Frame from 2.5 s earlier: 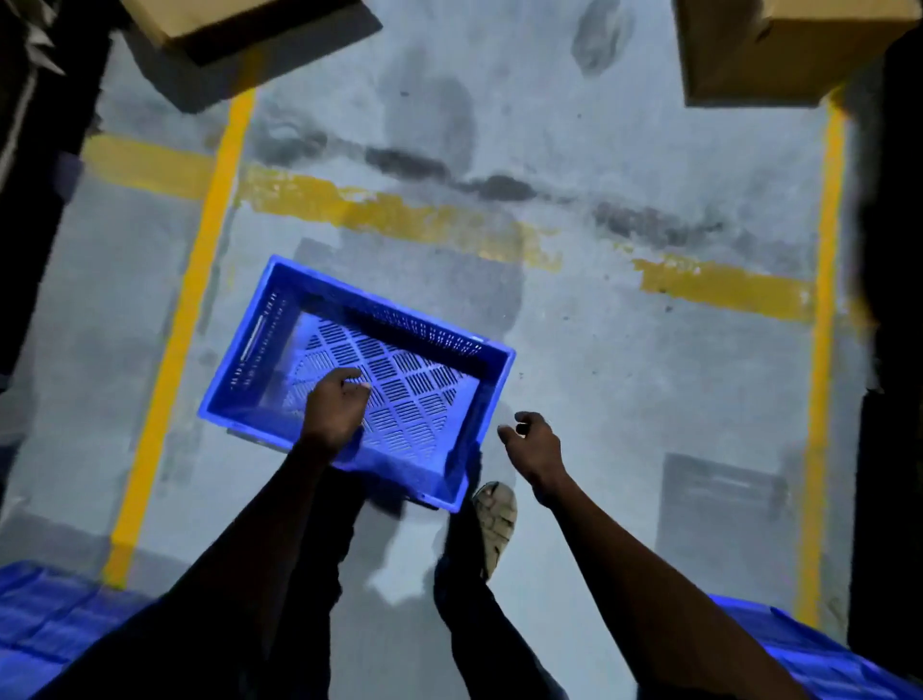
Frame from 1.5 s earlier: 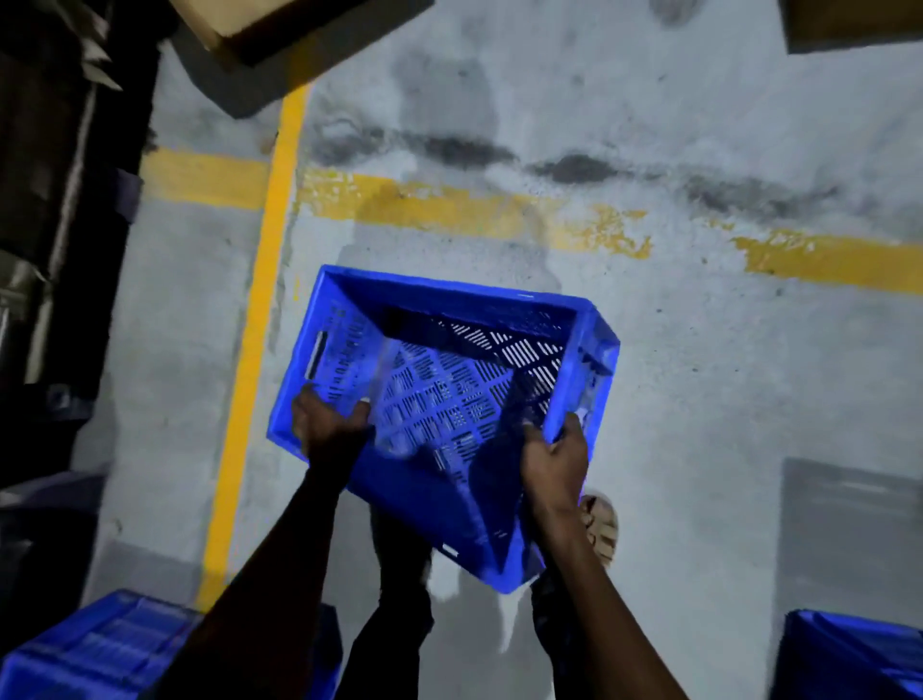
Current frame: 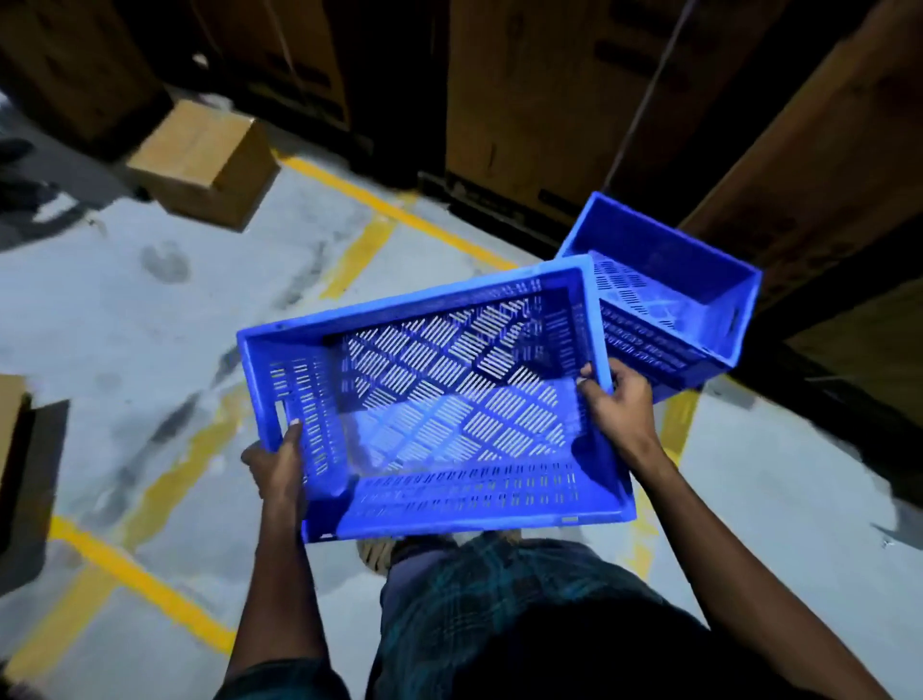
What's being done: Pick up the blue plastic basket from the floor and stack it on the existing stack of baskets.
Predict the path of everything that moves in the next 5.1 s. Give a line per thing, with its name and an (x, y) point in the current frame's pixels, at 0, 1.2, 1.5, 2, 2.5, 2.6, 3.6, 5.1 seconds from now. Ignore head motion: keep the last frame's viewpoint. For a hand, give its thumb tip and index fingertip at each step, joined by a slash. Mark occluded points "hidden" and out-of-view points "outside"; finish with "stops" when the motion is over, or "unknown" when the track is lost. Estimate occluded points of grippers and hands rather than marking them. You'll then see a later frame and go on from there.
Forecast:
blue plastic basket: (437, 404) (662, 292) (669, 278) (676, 271) (672, 273) (674, 269) (684, 249) (668, 255)
left hand: (293, 418)/(280, 442) (579, 197)/(556, 217) (589, 179)/(568, 198) (609, 194)/(599, 203) (601, 218)/(582, 228) (599, 214)/(586, 222) (600, 198)/(606, 200) (677, 242)/(660, 220)
right hand: (584, 383)/(584, 379) (817, 327)/(815, 332) (812, 301)/(810, 302) (802, 285)/(807, 287) (795, 311)/(800, 310) (798, 306)/(800, 306) (805, 317)/(800, 312) (773, 295)/(811, 306)

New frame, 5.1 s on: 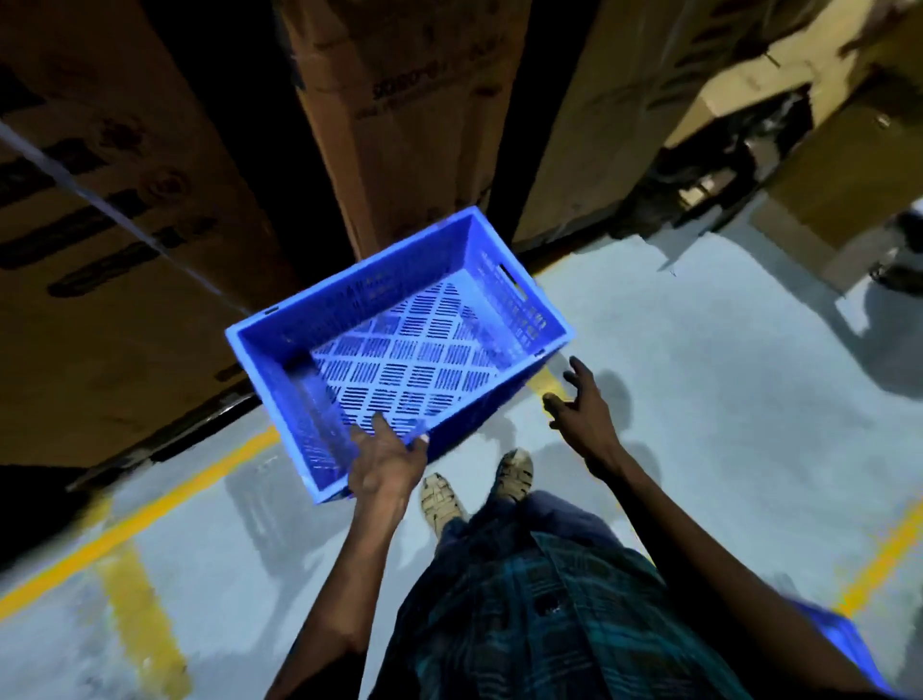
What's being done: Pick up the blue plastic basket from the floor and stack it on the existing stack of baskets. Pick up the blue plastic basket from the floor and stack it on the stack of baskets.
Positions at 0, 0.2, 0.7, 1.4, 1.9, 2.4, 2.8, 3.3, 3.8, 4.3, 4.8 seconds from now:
left hand: (428, 435)/(382, 415) (511, 448)/(487, 409) outside/(749, 653) outside outside outside outside outside outside outside outside
right hand: (551, 398)/(575, 362) (619, 461)/(650, 426) outside outside outside outside outside outside outside outside outside

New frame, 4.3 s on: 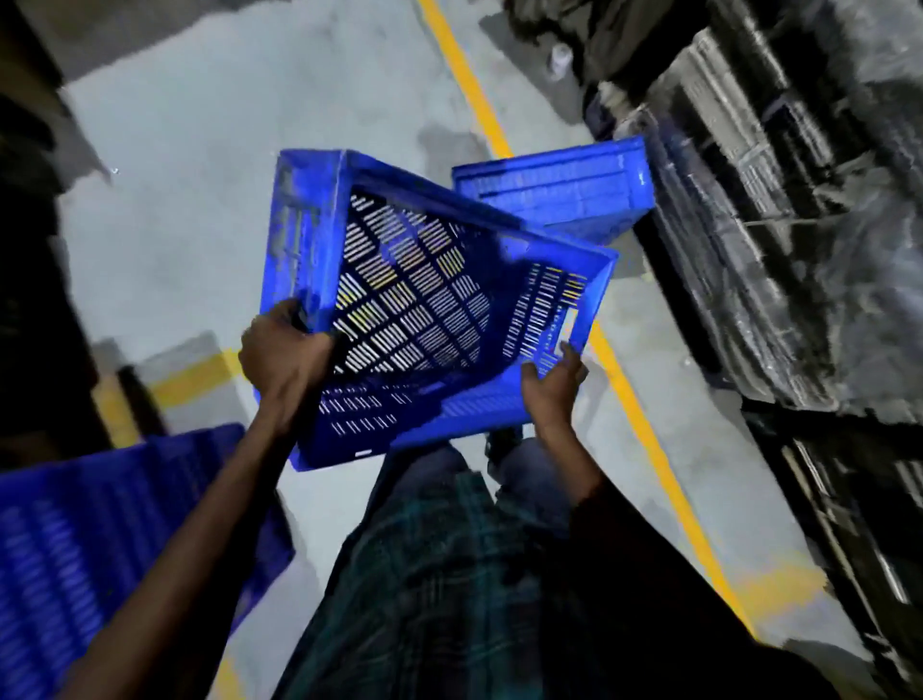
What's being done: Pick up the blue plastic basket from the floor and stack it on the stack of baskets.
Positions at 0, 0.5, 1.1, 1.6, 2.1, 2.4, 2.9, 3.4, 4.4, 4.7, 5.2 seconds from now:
blue plastic basket: (433, 310) (384, 482) outside outside outside outside outside outside outside outside outside
left hand: (330, 336)/(314, 330) (297, 560)/(247, 585) outside outside outside outside outside outside outside outside outside
right hand: (525, 367)/(557, 349) (541, 359)/(567, 339) (478, 473)/(488, 475) (435, 589)/(448, 572) (305, 573)/(316, 552) (146, 552)/(171, 534) outside outside outside outside outside

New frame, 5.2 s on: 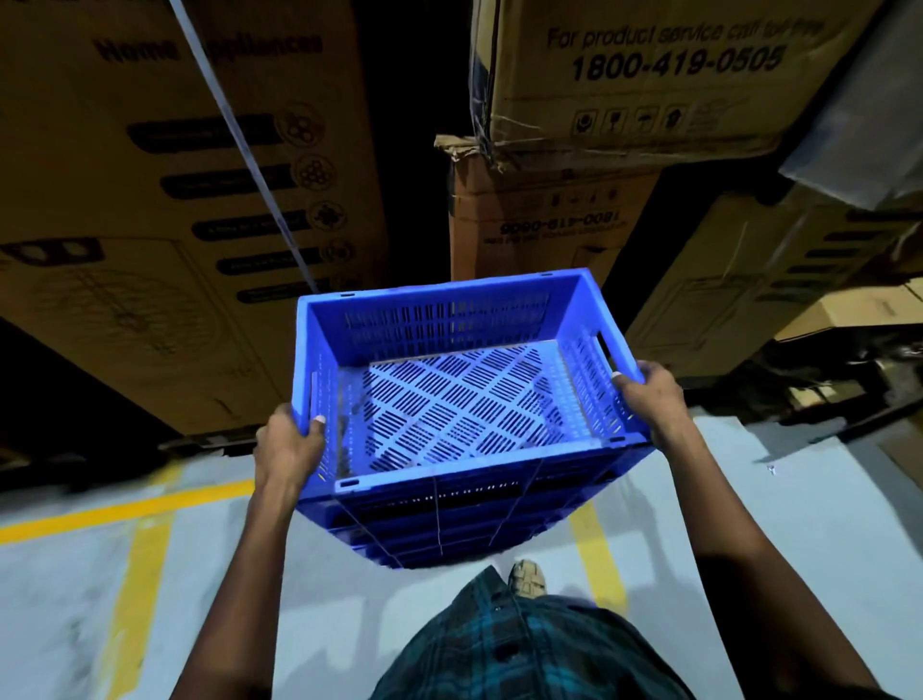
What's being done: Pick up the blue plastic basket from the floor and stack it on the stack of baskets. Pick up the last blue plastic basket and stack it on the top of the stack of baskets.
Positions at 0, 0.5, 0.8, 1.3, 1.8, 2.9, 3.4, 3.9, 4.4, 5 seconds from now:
blue plastic basket: (464, 397) (457, 392) (460, 393) (453, 396) (439, 385) stops
left hand: (317, 419)/(300, 427) (321, 417)/(301, 409) (400, 475)/(380, 436) (442, 471)/(449, 441) (576, 512)/(584, 507) outside unknown
right hand: (611, 374)/(622, 371) (603, 394)/(641, 366) (613, 412)/(651, 385) (609, 415)/(650, 391) (693, 562)/(699, 547) unknown

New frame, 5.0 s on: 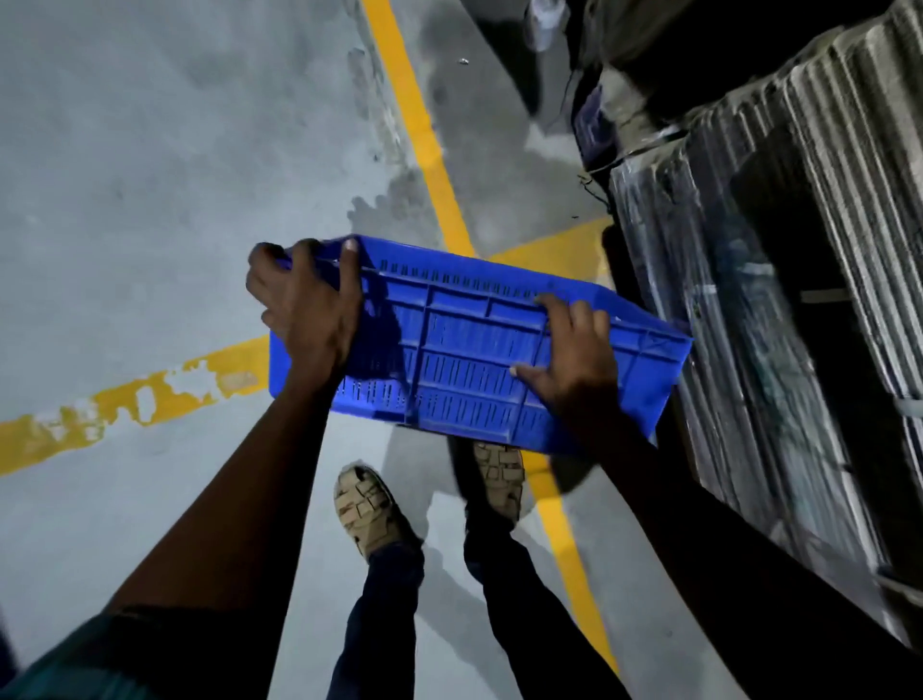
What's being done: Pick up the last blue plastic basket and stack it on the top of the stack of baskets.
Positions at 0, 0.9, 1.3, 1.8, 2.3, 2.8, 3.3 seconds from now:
blue plastic basket: (476, 346) (456, 414) (454, 419) (410, 444) (219, 620) outside hidden
left hand: (349, 245)/(320, 254) (318, 454)/(273, 444) (327, 401)/(288, 398) (205, 480)/(145, 517) outside unknown
right hand: (512, 366)/(544, 304) (556, 437)/(608, 424) (574, 441)/(599, 448) (553, 436)/(587, 443) outside/(482, 624) unknown

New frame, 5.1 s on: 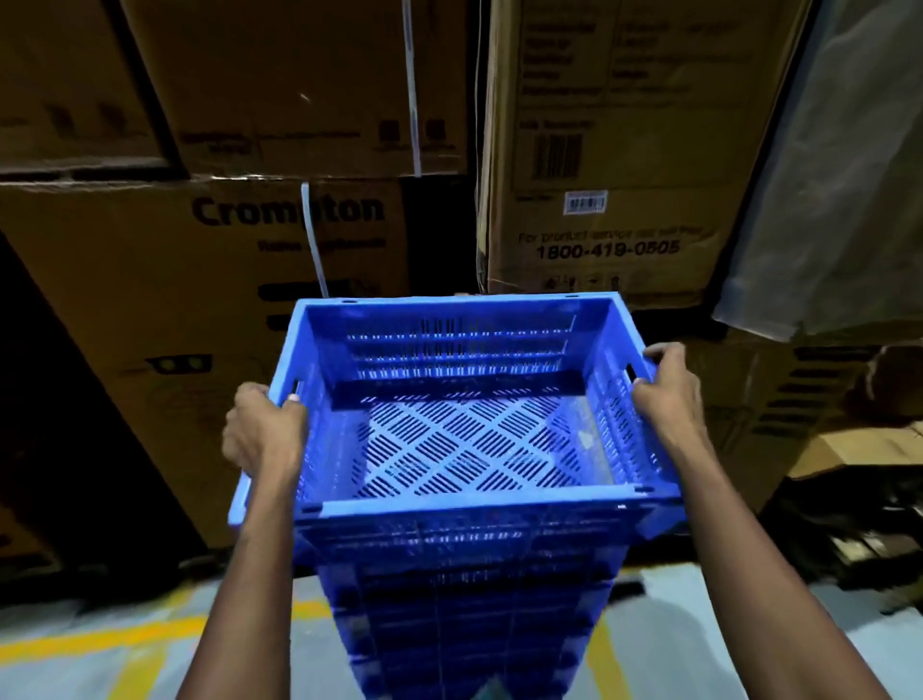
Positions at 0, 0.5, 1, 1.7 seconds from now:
blue plastic basket: (461, 426) (466, 405) (468, 410) (460, 392)
left hand: (292, 396)/(272, 399) (312, 365)/(313, 377) (325, 371)/(299, 379) (479, 421)/(471, 387)
right hand: (643, 386)/(648, 357) (610, 360)/(609, 345) (597, 368)/(604, 354) (558, 400)/(573, 390)

